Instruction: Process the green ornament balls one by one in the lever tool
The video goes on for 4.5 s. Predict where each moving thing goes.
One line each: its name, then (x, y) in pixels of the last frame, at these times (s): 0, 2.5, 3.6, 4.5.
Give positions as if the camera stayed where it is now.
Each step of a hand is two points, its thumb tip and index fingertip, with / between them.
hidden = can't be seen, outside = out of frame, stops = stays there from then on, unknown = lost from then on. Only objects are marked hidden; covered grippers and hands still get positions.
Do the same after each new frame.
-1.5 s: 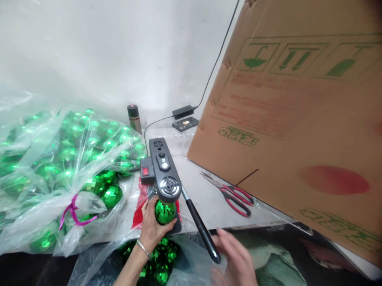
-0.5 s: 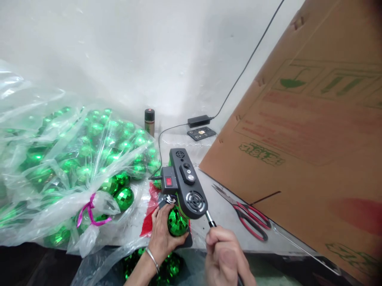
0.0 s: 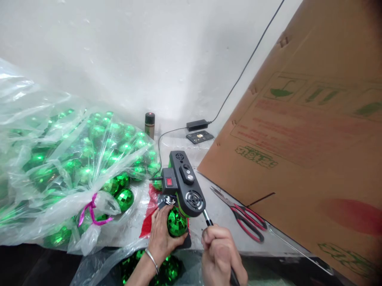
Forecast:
black press lever handle: (221, 251) hidden (231, 242) (228, 245)
green faceted ornament ball: hidden (151, 184) (154, 212) (170, 220)
left hand: (179, 231)/(174, 207) (159, 188)/(154, 176) (149, 208)/(148, 199) (173, 228)/(161, 207)

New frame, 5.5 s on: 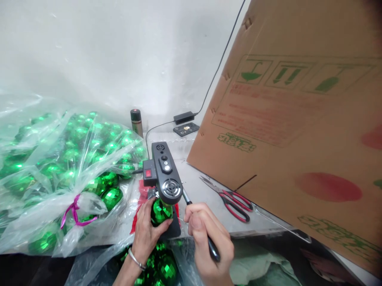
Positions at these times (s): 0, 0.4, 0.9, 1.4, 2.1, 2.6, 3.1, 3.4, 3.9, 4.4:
black press lever handle: (201, 228) (202, 226) (200, 232) (200, 233) (194, 237) (199, 224) (198, 227) (199, 228) (203, 225) (203, 225)
green faceted ornament ball: (162, 211) (166, 213) (166, 215) (167, 213) (168, 213) (159, 243) hidden hidden hidden hidden
green faceted ornament ball: (112, 199) (112, 199) (112, 199) (112, 199) (112, 199) (112, 199) (115, 196) (124, 192) (156, 213) (164, 212)
left hand: (165, 215)/(155, 199) (168, 218)/(158, 200) (170, 220)/(159, 200) (171, 221)/(161, 200) (172, 221)/(161, 200) (164, 249)/(151, 227) (119, 197)/(119, 186) (128, 195)/(120, 182) (160, 222)/(152, 201) (169, 220)/(160, 199)
right hand: (194, 214)/(186, 235) (196, 211)/(190, 235) (194, 223)/(184, 240) (196, 222)/(185, 240) (192, 228)/(182, 245) (195, 210)/(188, 236) (193, 214)/(186, 240) (193, 216)/(185, 238) (196, 208)/(189, 232) (196, 209)/(189, 235)

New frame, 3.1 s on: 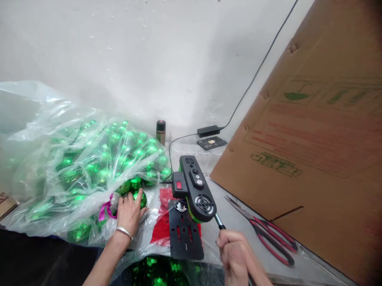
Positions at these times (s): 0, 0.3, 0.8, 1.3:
black press lever handle: (235, 254) (237, 257) (245, 254) (245, 255)
green faceted ornament ball: (138, 200) (149, 198) (178, 227) (186, 228)
left hand: (140, 203)/(141, 191) (151, 202)/(144, 187) (180, 239)/(172, 213) (189, 238)/(180, 213)
right hand: (229, 238)/(220, 266) (229, 241)/(218, 263) (234, 232)/(227, 258) (234, 234)/(228, 261)

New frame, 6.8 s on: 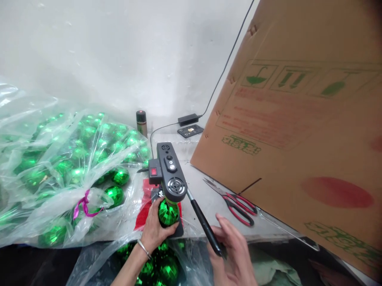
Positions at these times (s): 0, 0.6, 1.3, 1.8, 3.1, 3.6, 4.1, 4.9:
black press lever handle: (204, 223) (205, 231) (204, 232) (204, 233) (206, 222) stops
green faceted ornament ball: (168, 213) (169, 214) (169, 214) (170, 214) (166, 238) hidden hidden hidden
green faceted ornament ball: hidden hidden hidden hidden hidden hidden (145, 208) (169, 214)
left hand: (174, 222)/(163, 199) (175, 224)/(164, 201) (174, 224)/(163, 201) (175, 223)/(164, 201) (168, 246)/(156, 218) (127, 181)/(128, 167) (138, 204)/(140, 198) (173, 220)/(163, 200)

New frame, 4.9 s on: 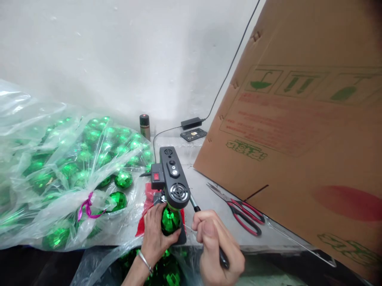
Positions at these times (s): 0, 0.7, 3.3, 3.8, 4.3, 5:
green faceted ornament ball: (123, 180) (123, 180) (123, 180) (135, 180) (140, 194) (168, 218)
left hand: (175, 226)/(165, 205) (177, 229)/(167, 204) (151, 230)/(147, 215) (141, 177)/(137, 174) (145, 200)/(136, 184) (170, 228)/(161, 205)
right hand: (203, 220)/(195, 245) (203, 231)/(193, 251) unknown

